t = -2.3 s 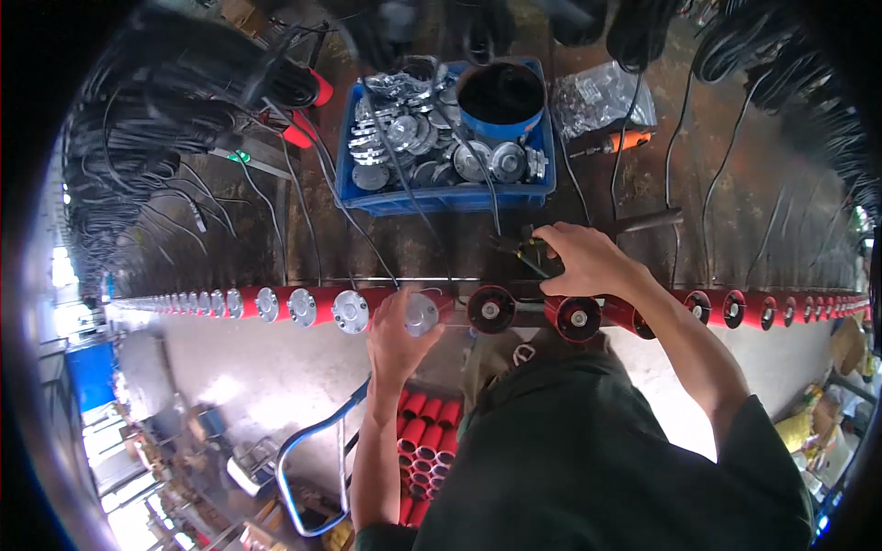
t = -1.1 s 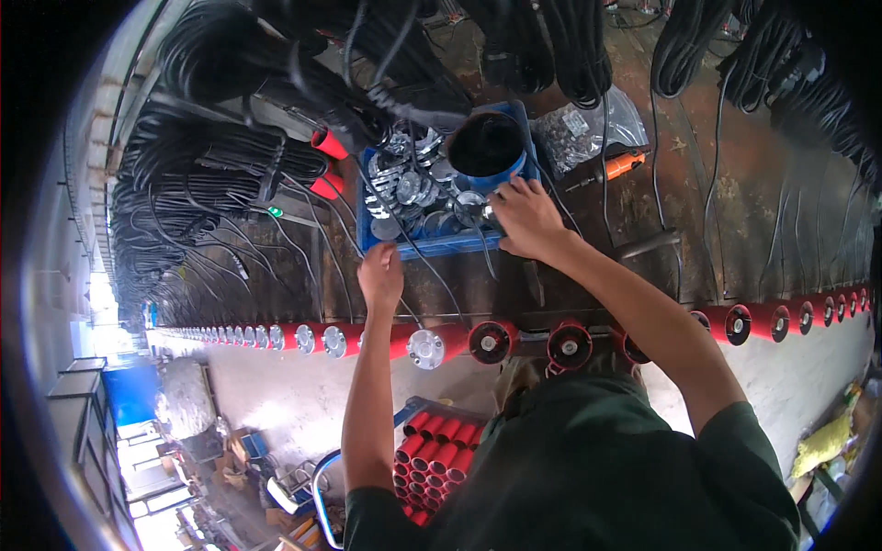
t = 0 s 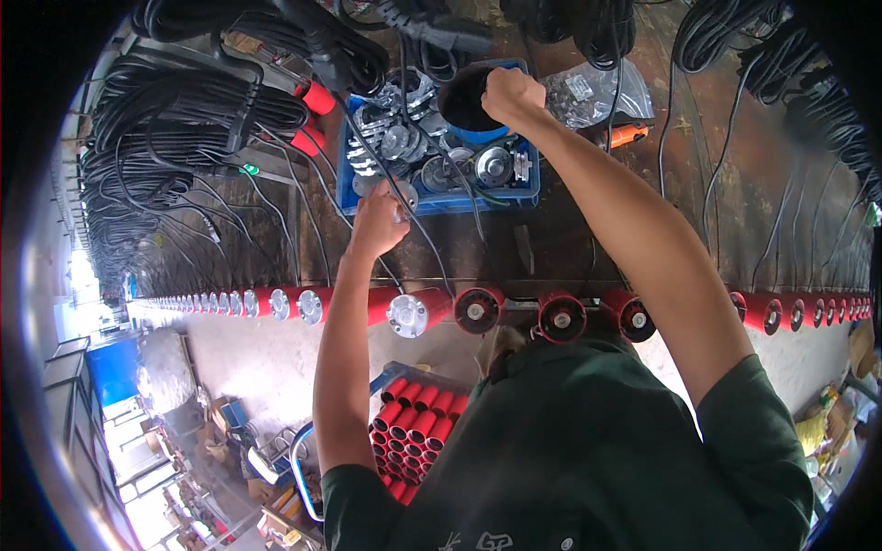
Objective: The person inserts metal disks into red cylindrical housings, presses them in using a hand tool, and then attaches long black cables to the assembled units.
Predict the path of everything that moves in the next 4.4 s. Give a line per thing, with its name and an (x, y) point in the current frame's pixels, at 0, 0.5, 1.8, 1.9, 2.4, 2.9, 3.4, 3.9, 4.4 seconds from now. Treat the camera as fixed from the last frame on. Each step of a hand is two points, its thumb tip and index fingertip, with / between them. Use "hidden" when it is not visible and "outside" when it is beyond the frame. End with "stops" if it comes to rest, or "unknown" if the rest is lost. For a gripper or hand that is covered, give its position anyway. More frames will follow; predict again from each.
silver metal end cap: (401, 197) (393, 205) (475, 258) (478, 262) (441, 275) (417, 345) (412, 338) (411, 365) (419, 370)
left hand: (403, 216)/(401, 196) (403, 220)/(382, 186) (479, 286)/(475, 216) (479, 294)/(471, 220) (460, 302)/(407, 252) (418, 364)/(394, 326) (410, 354)/(392, 321) (404, 376)/(393, 347) (408, 380)/(400, 352)
right hand: (490, 99)/(495, 95) (482, 100)/(494, 88) (478, 228)/(474, 217) (481, 225)/(475, 213) (478, 274)/(484, 256) (480, 108)/(475, 103) (482, 106)/(480, 99) (499, 252)/(502, 248) (491, 314)/(476, 301)

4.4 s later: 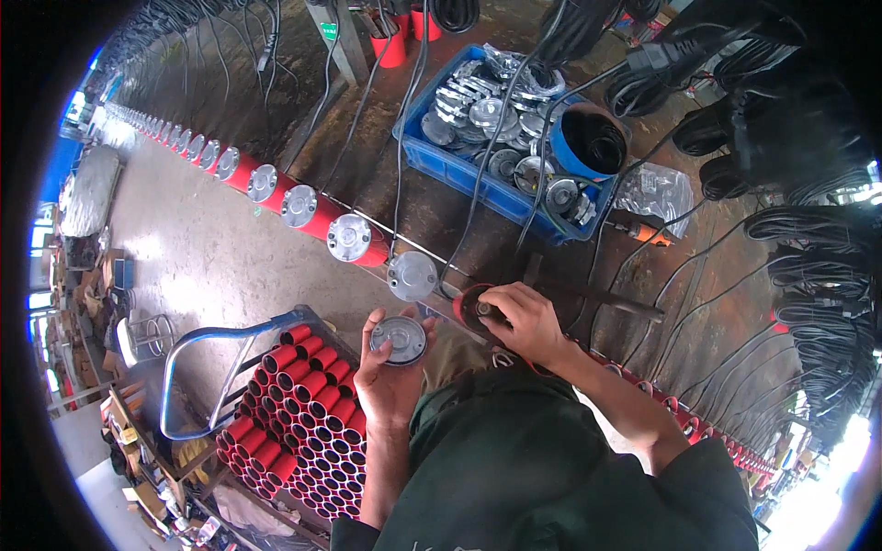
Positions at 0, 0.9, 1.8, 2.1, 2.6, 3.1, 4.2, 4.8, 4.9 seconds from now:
silver metal end cap: (398, 340) (423, 338) (492, 332) (489, 312) (484, 313) (485, 312) (485, 312) (490, 310) (494, 310)
hammer: (593, 293) (593, 293) (593, 293) (593, 293) (593, 293) (593, 293) (593, 297) (609, 301) (606, 312)
left hand: (384, 346)/(381, 310) (414, 341)/(414, 306) (477, 359)/(469, 328) (492, 346)/(458, 284) (497, 344)/(465, 282) (496, 339)/(471, 282) (487, 338)/(481, 303) (512, 330)/(479, 279) (514, 329)/(482, 280)
right hand: (487, 318)/(485, 299) (483, 319)/(484, 299) (510, 345)/(515, 320) (509, 311)/(513, 291) (501, 313)/(503, 294) (514, 314)/(508, 294) (548, 295)/(552, 274) (590, 320)/(600, 314) (571, 325)/(577, 316)

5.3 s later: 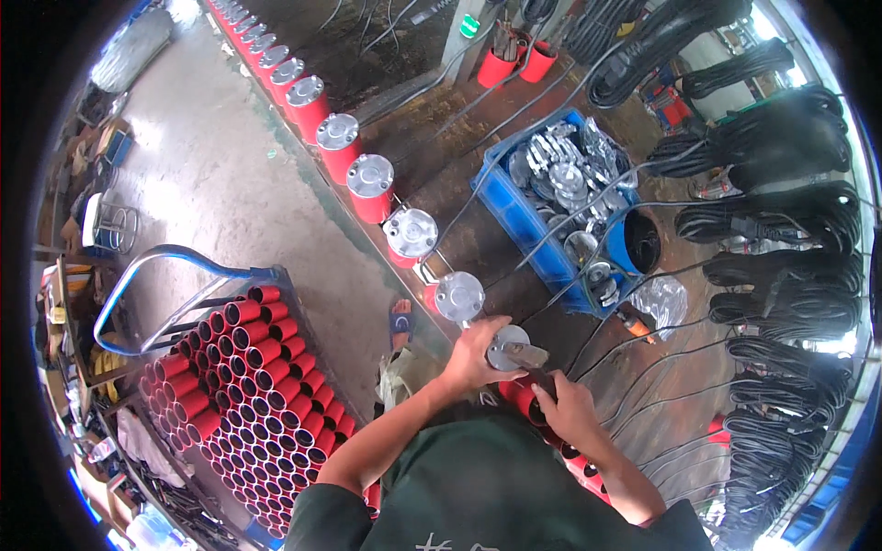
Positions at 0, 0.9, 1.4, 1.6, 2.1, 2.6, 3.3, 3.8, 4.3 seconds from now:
silver metal end cap: (509, 347) (509, 348) (504, 352) (505, 350) (495, 346) (488, 342) (509, 357) stops
hammer: (543, 379) (557, 381) (541, 385) (547, 387) (604, 391) (585, 380) hidden hidden hidden
left hand: (517, 370)/(506, 318) (518, 373)/(507, 317) (515, 373)/(497, 316) (511, 372)/(498, 317) (503, 366)/(499, 320) (499, 363)/(487, 314) (521, 377)/(515, 331) stops
right hand: (536, 390)/(549, 383) (537, 386)/(551, 380) (535, 394)/(547, 380) (533, 398)/(548, 387) (569, 369)/(579, 360) (570, 289)/(591, 255) (598, 382)/(584, 350) (595, 361)/(573, 341) (584, 354)/(569, 339)

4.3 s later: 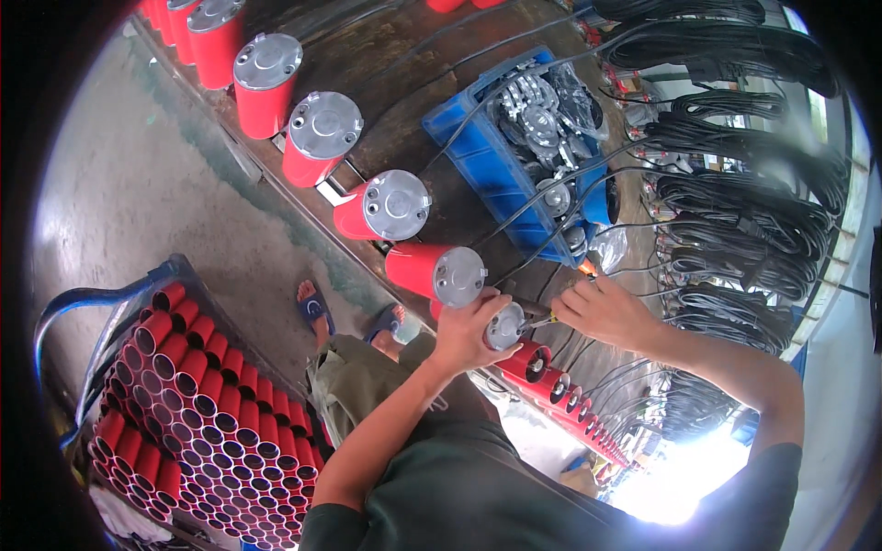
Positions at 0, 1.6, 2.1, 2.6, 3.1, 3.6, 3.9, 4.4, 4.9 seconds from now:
silver metal end cap: (504, 325) (505, 323) (505, 324) (506, 323) (508, 322) (509, 323) (507, 323) (501, 322) (482, 319)
pliers: (544, 320) (542, 331) (546, 328) (530, 339) (533, 340) (533, 325) (533, 349) (573, 350) hidden
left hand: (512, 342)/(507, 299) (513, 342)/(508, 298) (512, 342)/(508, 298) (513, 340)/(507, 296) (515, 340)/(512, 295) (515, 341)/(510, 294) (510, 340)/(508, 294) (505, 346)/(506, 294) (490, 342)/(490, 295)
right hand: (578, 313)/(563, 300) (563, 393)/(558, 378) (577, 351)/(563, 306) (556, 385)/(543, 361) (557, 375)/(549, 356) (564, 349)/(554, 336) (543, 384)/(545, 370) (558, 341)/(548, 352) (545, 321)/(555, 343)

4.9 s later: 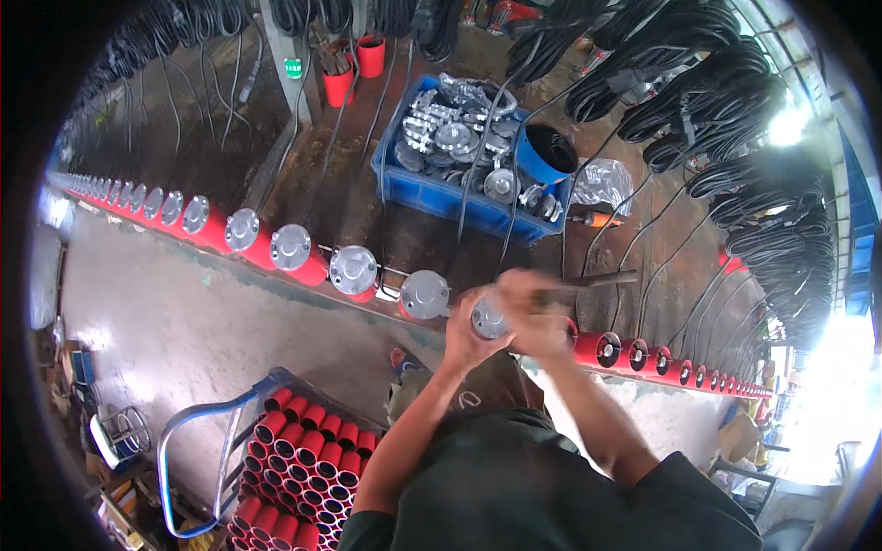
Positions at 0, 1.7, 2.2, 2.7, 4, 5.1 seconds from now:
orange electric screwdriver: (598, 219) (598, 219) (598, 219) (598, 219) (586, 184) hidden
clear plastic bag of small parts: (602, 186) (602, 186) (602, 186) (602, 186) (634, 146) (680, 180)
left hand: (507, 332)/(484, 295) (580, 265)/(576, 252) (572, 266)/(567, 261) (558, 269)/(552, 264) (504, 237)/(501, 246) (631, 202)/(626, 212)

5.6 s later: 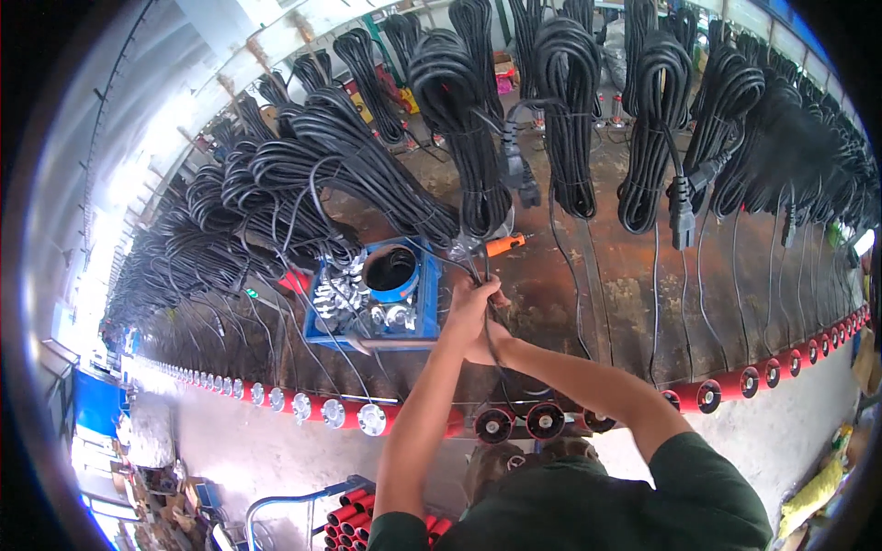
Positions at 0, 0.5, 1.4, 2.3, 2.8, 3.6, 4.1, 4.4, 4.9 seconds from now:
hammer: (420, 346) (552, 345) (635, 312) (441, 313) (446, 308) (565, 324) (614, 346) (598, 278) (550, 234)
blue crate of metal caps: (369, 299) (369, 299) (369, 299) (355, 323) (361, 324) (432, 333) (483, 340) (473, 344) (489, 339)
round blue tub: (391, 274) (391, 274) (391, 274) (374, 291) (377, 288) (452, 283) (524, 299) (512, 302) (536, 304)
bunch of black power cables: (481, 282) (470, 296) (509, 306) (506, 373) (507, 369) (490, 370) hidden hidden hidden
left hand: (485, 293)/(482, 293) (486, 295)/(485, 301) (519, 294)/(529, 285) (535, 365)/(530, 386) (536, 365)/(525, 387) (465, 361)/(490, 360) (413, 372)/(395, 352) (404, 367)/(402, 344) (407, 318)/(421, 312)
right hand: (446, 358)/(437, 349) (537, 358)/(529, 353) (648, 358)/(658, 359) (478, 312)/(485, 300) (486, 311)/(494, 299) (599, 342)/(609, 329) (637, 379)/(652, 378) (611, 315)/(621, 313) (578, 258)/(581, 250)

